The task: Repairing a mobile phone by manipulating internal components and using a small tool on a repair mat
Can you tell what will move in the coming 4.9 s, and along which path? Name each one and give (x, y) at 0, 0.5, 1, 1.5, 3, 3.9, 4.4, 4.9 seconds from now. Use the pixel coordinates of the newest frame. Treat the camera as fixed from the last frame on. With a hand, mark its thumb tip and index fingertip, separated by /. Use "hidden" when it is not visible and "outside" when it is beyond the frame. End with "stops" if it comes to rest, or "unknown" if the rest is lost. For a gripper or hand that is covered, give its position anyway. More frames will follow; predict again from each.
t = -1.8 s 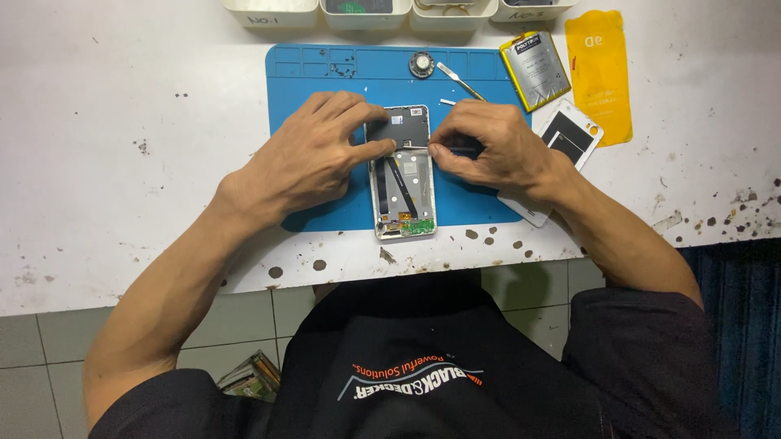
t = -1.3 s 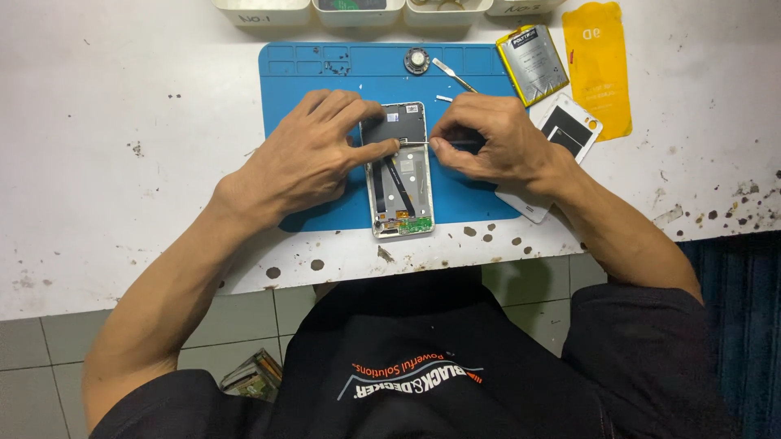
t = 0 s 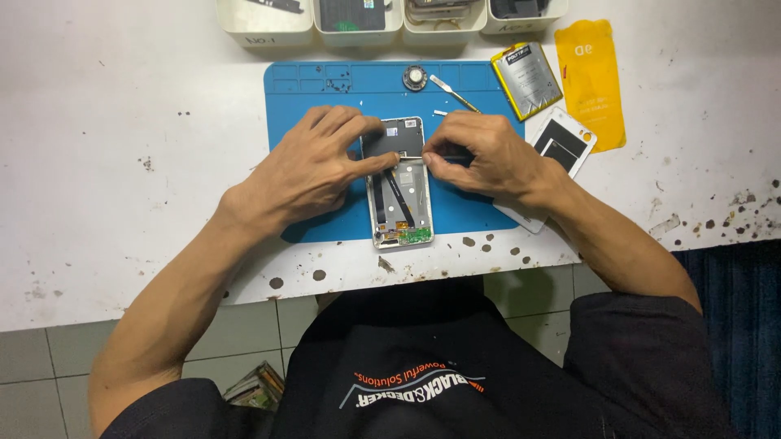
small precision screwdriver with dark handle: (436, 156) (440, 135) (447, 121) (429, 132) stops
right hand: (423, 152)/(428, 155) (439, 134)/(435, 131) (435, 136)/(432, 127) (416, 144)/(416, 136) (421, 131)/(417, 128) stops

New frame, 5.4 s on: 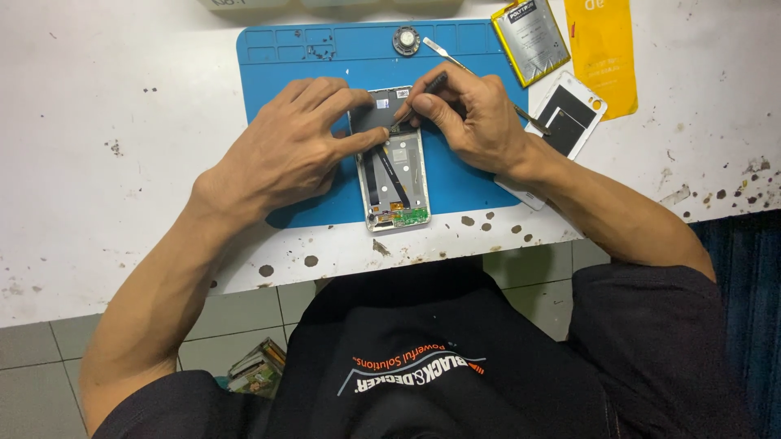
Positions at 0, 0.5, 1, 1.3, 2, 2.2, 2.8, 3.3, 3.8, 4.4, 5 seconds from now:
small precision screwdriver with dark handle: (421, 98) (418, 114) (418, 113) (417, 116) (404, 115) (398, 117) (389, 130) (400, 130) (397, 127) (394, 129) (390, 119)
left hand: (345, 140)/(383, 130) (341, 139)/(383, 129) (342, 141)/(380, 129) (341, 144)/(380, 129) (339, 141)/(378, 135) (336, 140)/(378, 136) (340, 140)/(376, 137) (327, 139)/(378, 140) (331, 130)/(378, 139) (335, 130)/(380, 138) (332, 141)/(379, 140)
right hand: (413, 102)/(410, 98) (407, 127)/(407, 114) (410, 123)/(406, 113) (406, 130)/(404, 117) (395, 121)/(382, 98) (400, 124)/(376, 100) (390, 129)/(374, 117) (392, 118)/(382, 117) (400, 125)/(379, 113) (399, 124)/(377, 114) (392, 115)/(378, 106)

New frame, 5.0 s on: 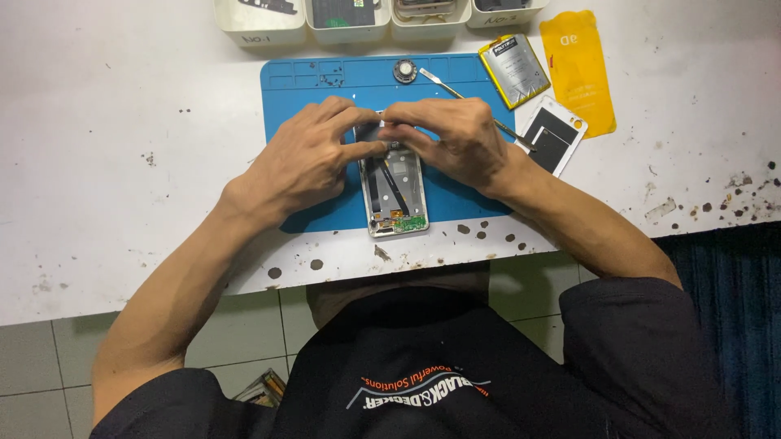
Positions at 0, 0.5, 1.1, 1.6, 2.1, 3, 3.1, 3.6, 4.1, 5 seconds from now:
small precision screwdriver with dark handle: (389, 128) (396, 117) (404, 122) (411, 99) (433, 78) (453, 107) (451, 107) stops
left hand: (339, 152)/(381, 151) (342, 165)/(383, 146) (348, 154)/(378, 147) (343, 151)/(376, 144) (329, 115)/(344, 100) (387, 148)/(393, 130) stops
right hand: (392, 125)/(379, 117) (386, 129)/(397, 96) (379, 134)/(406, 124) (413, 100)/(402, 88) (429, 70)/(429, 59) (456, 105)/(469, 95) (454, 106)/(466, 94) stops

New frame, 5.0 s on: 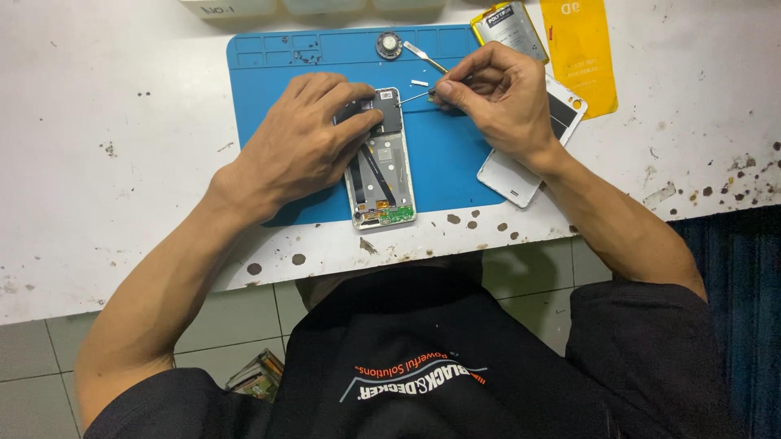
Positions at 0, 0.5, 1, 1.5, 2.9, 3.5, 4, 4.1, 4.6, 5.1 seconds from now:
small precision screwdriver with dark handle: (434, 91) (434, 91) (434, 91) (434, 93) (430, 64) (421, 61) (420, 61) (420, 61) stops
left hand: (368, 132)/(378, 114) (369, 130)/(377, 115) (371, 129)/(374, 111) (379, 119)/(382, 103) (377, 124)/(385, 108) (374, 130)/(379, 108) (364, 136)/(380, 102) (359, 140)/(378, 96) (361, 138)/(376, 108) (361, 138)/(375, 106)
right hand: (437, 88)/(450, 77) (436, 89)/(450, 77) (436, 87)/(450, 76) (435, 88)/(449, 76) (420, 67)/(422, 39) (413, 71)/(417, 43) (411, 74)/(416, 48) (411, 75)/(416, 48) (412, 73)/(416, 45) (420, 65)/(426, 39)

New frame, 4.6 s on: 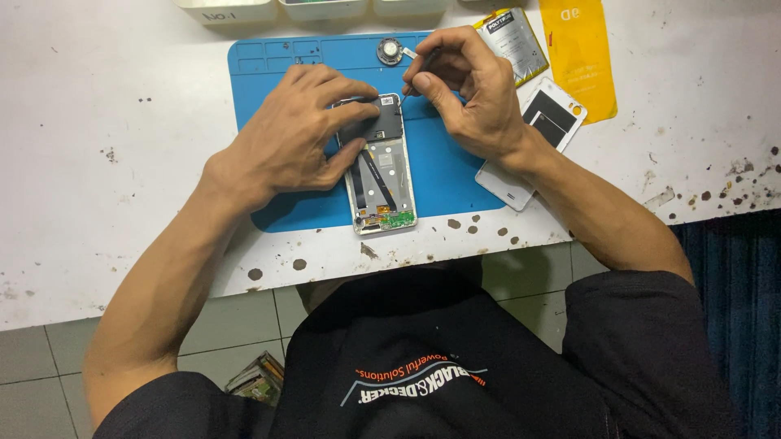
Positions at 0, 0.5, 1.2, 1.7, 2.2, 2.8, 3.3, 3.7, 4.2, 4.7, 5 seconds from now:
left hand: (362, 144)/(377, 114) (362, 144)/(377, 112) (363, 145)/(376, 112) (363, 145)/(375, 113) (375, 139)/(386, 111) (377, 140)/(397, 112) (378, 143)/(398, 113) (380, 142)/(400, 111) (379, 141)/(397, 112) (378, 142)/(392, 117) (378, 141)/(391, 119)
right hand: (414, 80)/(418, 52) (422, 72)/(428, 47) (420, 70)/(427, 44) (418, 69)/(430, 42) (415, 70)/(432, 47) (411, 73)/(429, 48) (413, 71)/(432, 49) (413, 72)/(431, 52) (425, 65)/(438, 43) (415, 75)/(427, 55) (413, 75)/(426, 57)

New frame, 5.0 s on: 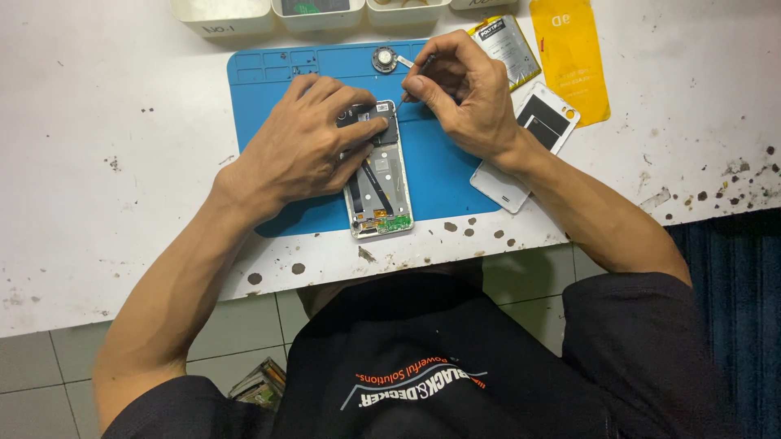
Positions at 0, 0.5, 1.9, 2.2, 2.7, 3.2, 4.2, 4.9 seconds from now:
small precision screwdriver with dark handle: (420, 73) (409, 99) (401, 97) (394, 91) (394, 95) (386, 102) hidden hidden
left hand: (373, 146)/(385, 124) (373, 146)/(385, 123) (336, 154)/(376, 122) (335, 159)/(371, 125) (335, 157)/(372, 124) (330, 164)/(373, 123) (206, 62)/(214, 56) (156, 65)/(167, 54)
right hand: (406, 81)/(418, 64) (396, 110)/(402, 93) (387, 103)/(382, 90) (395, 96)/(376, 81) (393, 106)/(378, 90) (388, 116)/(380, 98) (393, 73)/(383, 58) (422, 83)/(381, 51)

